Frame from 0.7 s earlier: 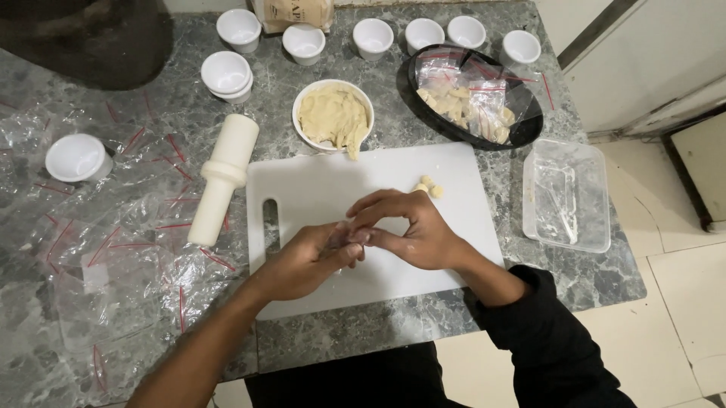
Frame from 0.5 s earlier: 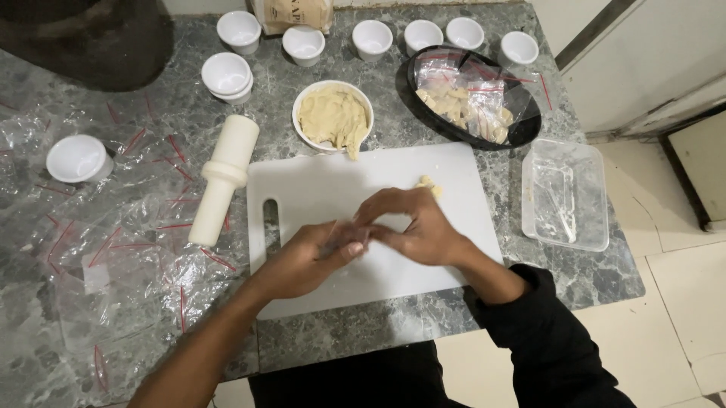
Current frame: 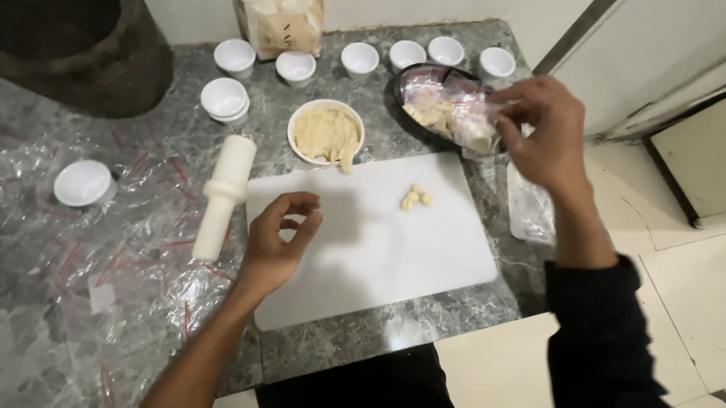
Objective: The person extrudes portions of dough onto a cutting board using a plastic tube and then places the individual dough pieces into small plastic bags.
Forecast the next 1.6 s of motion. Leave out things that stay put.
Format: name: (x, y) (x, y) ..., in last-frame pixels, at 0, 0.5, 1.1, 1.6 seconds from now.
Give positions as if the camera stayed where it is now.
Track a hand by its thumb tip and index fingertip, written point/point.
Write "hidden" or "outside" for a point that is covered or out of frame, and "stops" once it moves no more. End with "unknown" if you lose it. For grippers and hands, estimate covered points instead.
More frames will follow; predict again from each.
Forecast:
small clear zip bag with dough: (476, 119) (501, 99) (491, 107) (481, 110)
left hand: (320, 215)/(317, 200) (305, 209)/(304, 191) (290, 199)/(289, 185) (237, 179)/(230, 169)
right hand: (495, 118)/(491, 98) (532, 88)/(521, 86) (516, 106)/(518, 88) (417, 210)/(399, 202)

